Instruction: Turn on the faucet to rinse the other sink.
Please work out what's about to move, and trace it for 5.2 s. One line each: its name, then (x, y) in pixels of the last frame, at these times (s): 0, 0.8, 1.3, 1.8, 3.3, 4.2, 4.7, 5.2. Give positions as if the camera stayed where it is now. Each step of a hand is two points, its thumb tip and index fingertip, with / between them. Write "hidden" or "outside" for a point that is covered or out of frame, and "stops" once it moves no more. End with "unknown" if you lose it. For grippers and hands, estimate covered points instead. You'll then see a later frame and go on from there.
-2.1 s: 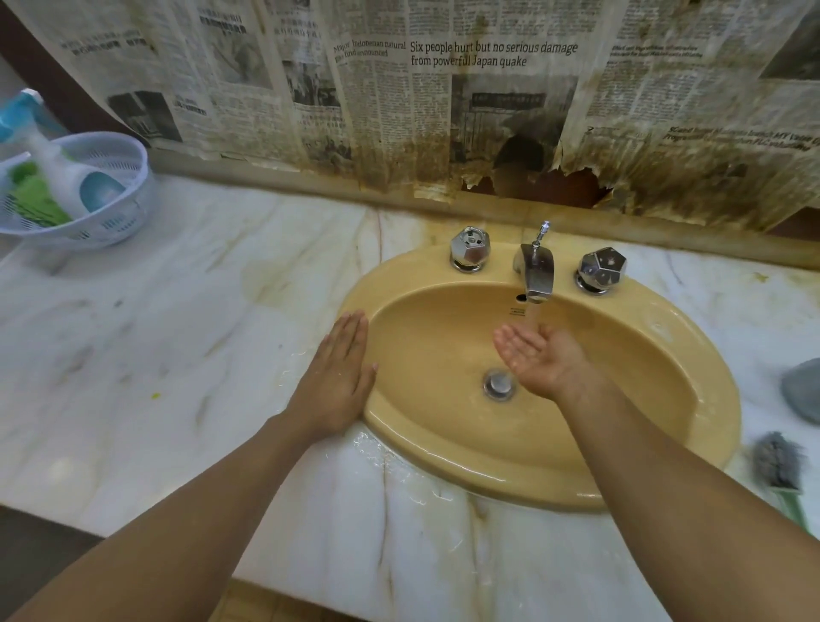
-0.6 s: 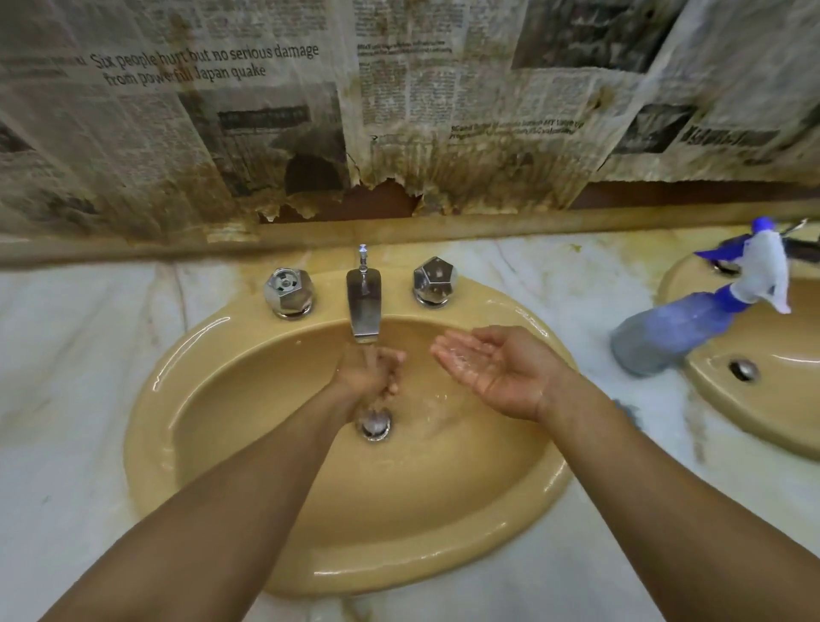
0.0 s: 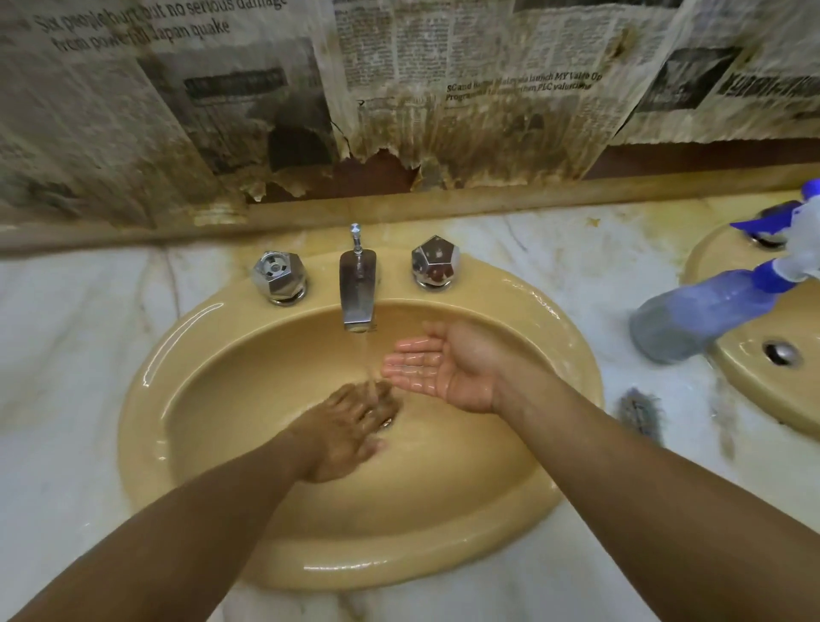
left hand: (384, 436)/(397, 392) (464, 492)/(461, 458) (518, 299)/(505, 254) (530, 333)/(532, 304) (417, 316)/(416, 277) (310, 277)/(325, 262) (368, 268)/(389, 256) (302, 296)/(323, 283)
right hand: (424, 333)/(395, 355) (425, 363)/(395, 370) (593, 268)/(559, 292) (581, 276)/(552, 297) (478, 225)/(452, 243) (403, 322)/(373, 334) (396, 221)/(373, 243) (430, 301)/(402, 310)

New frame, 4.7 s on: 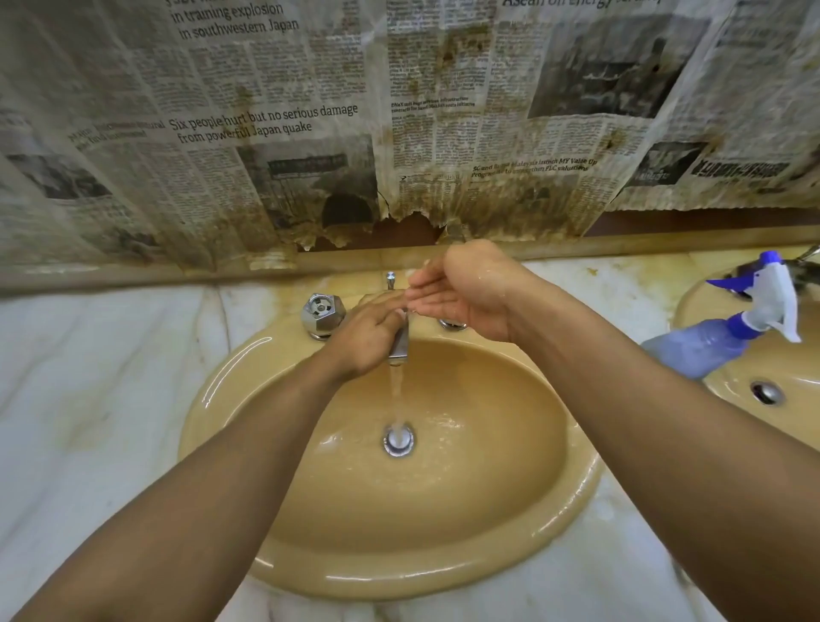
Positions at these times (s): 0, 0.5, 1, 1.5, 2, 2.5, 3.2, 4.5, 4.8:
left hand: (404, 310)/(420, 300) (348, 333)/(367, 323) (341, 321)/(315, 289) (468, 314)/(457, 297) (529, 333)/(504, 296) (579, 417)/(591, 380) (357, 397)/(351, 402) (590, 500)/(557, 456) (547, 511)/(519, 488)
right hand: (435, 274)/(414, 291) (457, 339)/(433, 347) (425, 369)/(404, 368) (510, 256)/(481, 268) (583, 280)/(558, 295) (609, 296)/(583, 309) (418, 359)/(396, 369) (621, 423)/(603, 450) (562, 399)/(543, 417)

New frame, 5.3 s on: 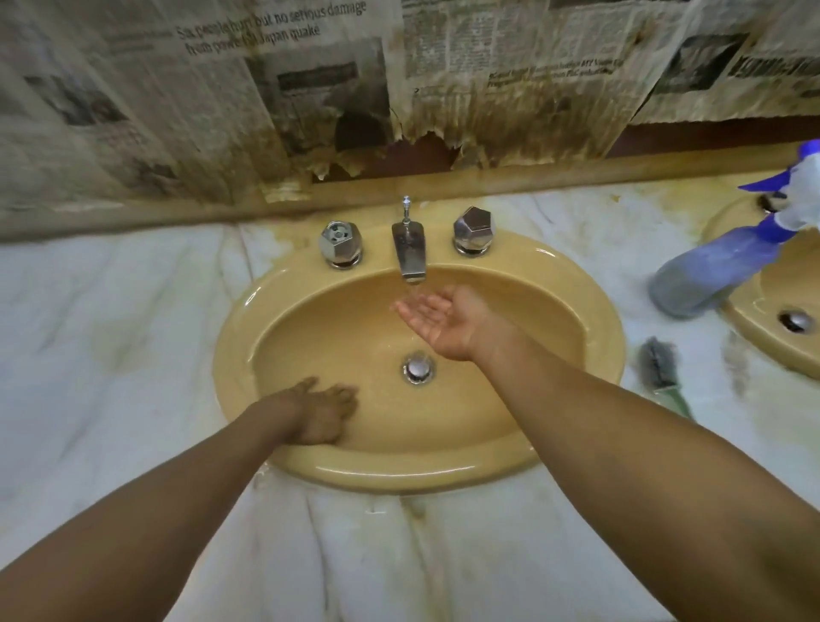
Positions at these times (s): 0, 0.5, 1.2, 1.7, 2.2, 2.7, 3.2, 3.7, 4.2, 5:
left hand: (334, 422)/(351, 401) (336, 417)/(314, 438) (569, 455)/(517, 431) (617, 390)/(567, 364) (387, 462)/(354, 455) (290, 399)/(295, 408) (261, 388)/(253, 322) (263, 364)/(253, 309) (320, 308)/(289, 245) (311, 297)/(281, 260)
right hand: (433, 290)/(408, 297) (389, 383)/(364, 407) (611, 377)/(587, 396) (682, 327)/(644, 341) (450, 313)/(422, 328) (388, 310)/(364, 315) (361, 327)/(348, 354) (392, 306)/(367, 307) (359, 304)/(332, 313) (435, 304)/(405, 304)

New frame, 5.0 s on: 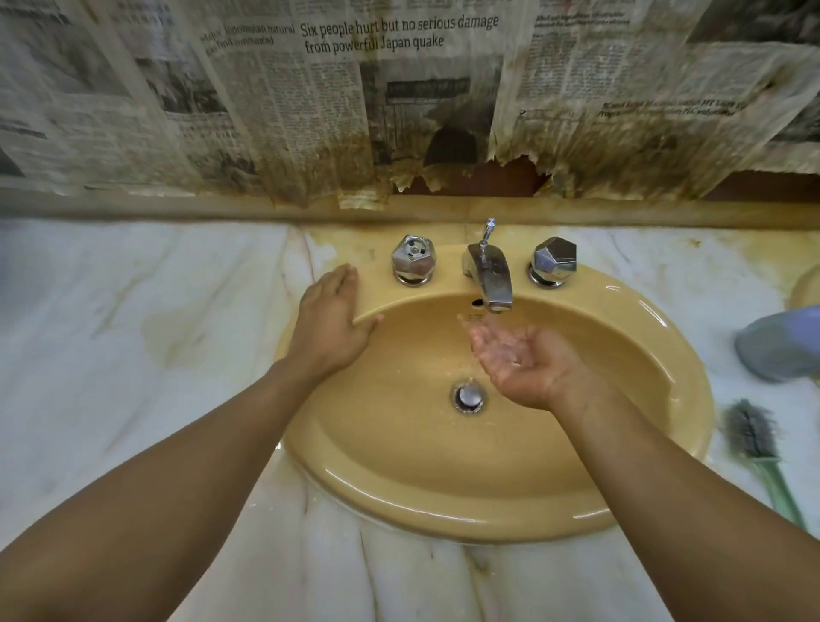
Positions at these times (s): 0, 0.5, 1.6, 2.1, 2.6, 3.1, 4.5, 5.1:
left hand: (376, 311)/(349, 269) (466, 245)/(463, 254) (385, 259)/(404, 235) (372, 282)/(356, 261) (454, 332)/(473, 320) (475, 335)/(521, 279) (360, 444)/(354, 459) (325, 419)/(361, 380)
right hand: (512, 335)/(480, 331) (514, 161)/(487, 181) (534, 287)/(513, 286) (511, 323)/(481, 327) (524, 321)/(491, 314) (577, 297)/(551, 308) (527, 332)/(494, 336) (475, 387)/(458, 400)

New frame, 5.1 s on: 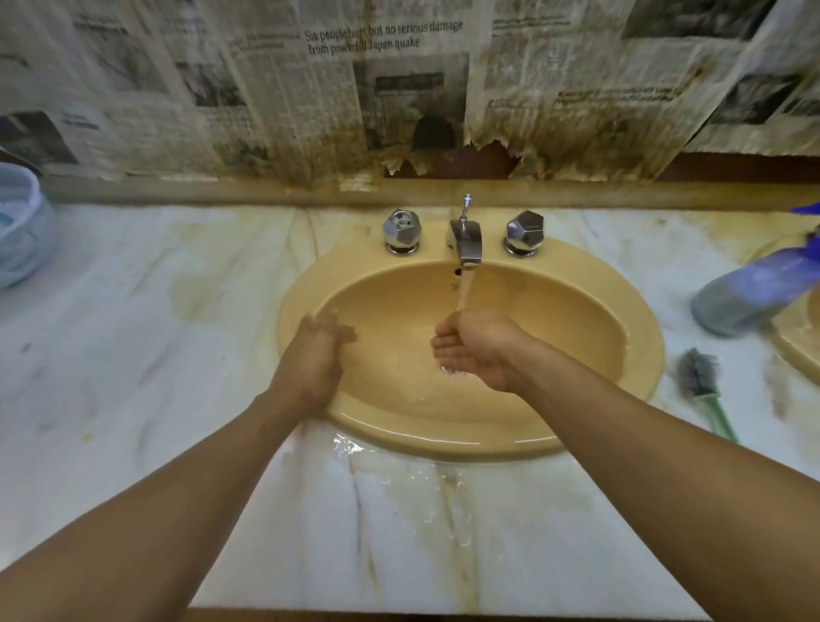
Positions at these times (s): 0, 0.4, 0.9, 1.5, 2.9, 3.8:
left hand: (322, 362)/(354, 333) (482, 288)/(488, 289) (472, 290)/(480, 293) (473, 306)/(460, 326) (363, 294)/(374, 250) (365, 292)/(375, 249)
right hand: (447, 327)/(434, 341) (528, 270)/(511, 274) (536, 232)/(526, 217) (534, 235)/(522, 214) (511, 222)/(529, 218) (516, 210)/(545, 218)

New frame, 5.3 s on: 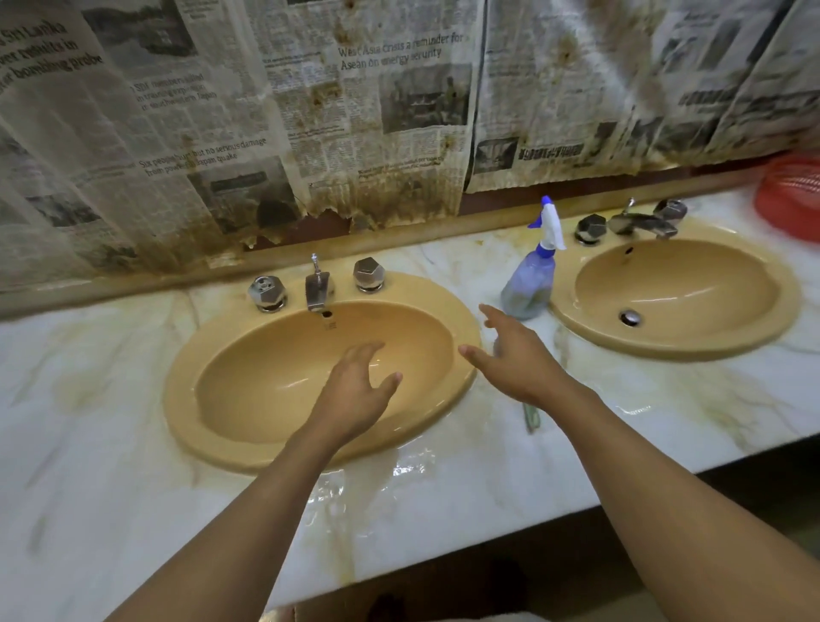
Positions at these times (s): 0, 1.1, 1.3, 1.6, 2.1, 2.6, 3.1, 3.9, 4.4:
blue spray bottle with white trigger head: (533, 274) (533, 274) (530, 275) (533, 293) (577, 351) (718, 390) outside outside outside
green scrub brush: (530, 413) (508, 358) (503, 352) (505, 344) (472, 350) (573, 364) (779, 372) outside outside
left hand: (399, 373)/(385, 342) (520, 385)/(508, 385) (514, 380)/(496, 368) (507, 364)/(496, 368) (471, 366)/(463, 371) (570, 381)/(556, 386) (774, 389)/(753, 390) outside outside
right hand: (461, 345)/(483, 303) (532, 267)/(549, 232) (525, 264)/(531, 241) (531, 279)/(538, 258) (573, 331)/(584, 291) (719, 360)/(752, 326) outside outside outside

